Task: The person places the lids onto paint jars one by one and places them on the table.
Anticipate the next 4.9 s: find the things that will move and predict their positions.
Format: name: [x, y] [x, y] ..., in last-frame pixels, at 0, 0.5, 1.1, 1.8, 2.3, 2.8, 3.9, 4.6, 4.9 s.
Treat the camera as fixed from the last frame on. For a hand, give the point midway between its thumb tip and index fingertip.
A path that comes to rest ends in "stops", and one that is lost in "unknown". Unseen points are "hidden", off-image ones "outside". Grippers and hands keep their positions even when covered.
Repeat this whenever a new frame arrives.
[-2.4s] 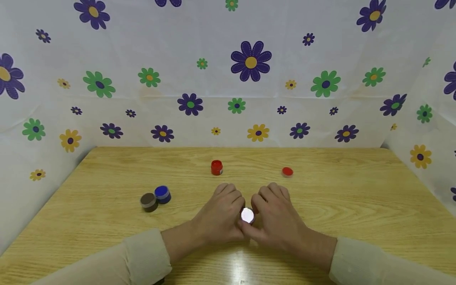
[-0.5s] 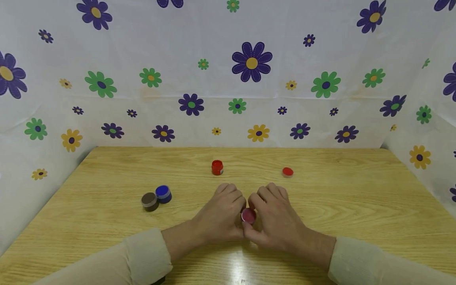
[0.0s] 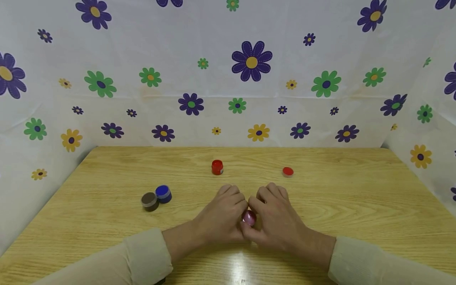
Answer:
dark red paint jar with lid: [249, 218] [249, 217] [248, 218] [249, 220] [241, 215] [218, 206] [182, 193] hidden hidden
left hand: [238, 218] [240, 218] [239, 218] [242, 223] [232, 216] [212, 204] [178, 193] [191, 188] [199, 181]
right hand: [241, 214] [240, 213] [242, 215] [244, 216] [244, 210] [250, 207] [282, 193] [284, 186] [283, 182]

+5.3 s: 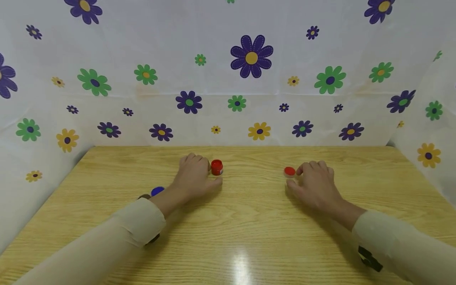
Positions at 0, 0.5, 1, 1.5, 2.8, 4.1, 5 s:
bright red paint jar: [217, 167] [218, 166] [216, 169] [215, 184] [233, 229] [247, 223] [248, 222]
bright red lid: [289, 171] [290, 171] [288, 174] [290, 184] [281, 218] [255, 219] [252, 219]
left hand: [207, 176] [210, 171] [208, 173] [206, 186] [224, 227] [236, 220] [239, 220]
right hand: [283, 175] [282, 173] [278, 173] [279, 183] [268, 214] [247, 212] [245, 213]

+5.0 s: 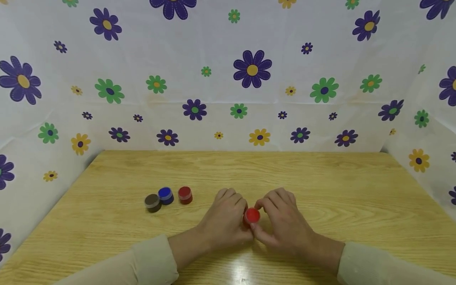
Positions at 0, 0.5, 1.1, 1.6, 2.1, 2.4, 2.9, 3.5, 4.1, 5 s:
right hand: [246, 211] [246, 215] [245, 213] [246, 214] [247, 217] [246, 215] [249, 215] [249, 215] [249, 220] [247, 216]

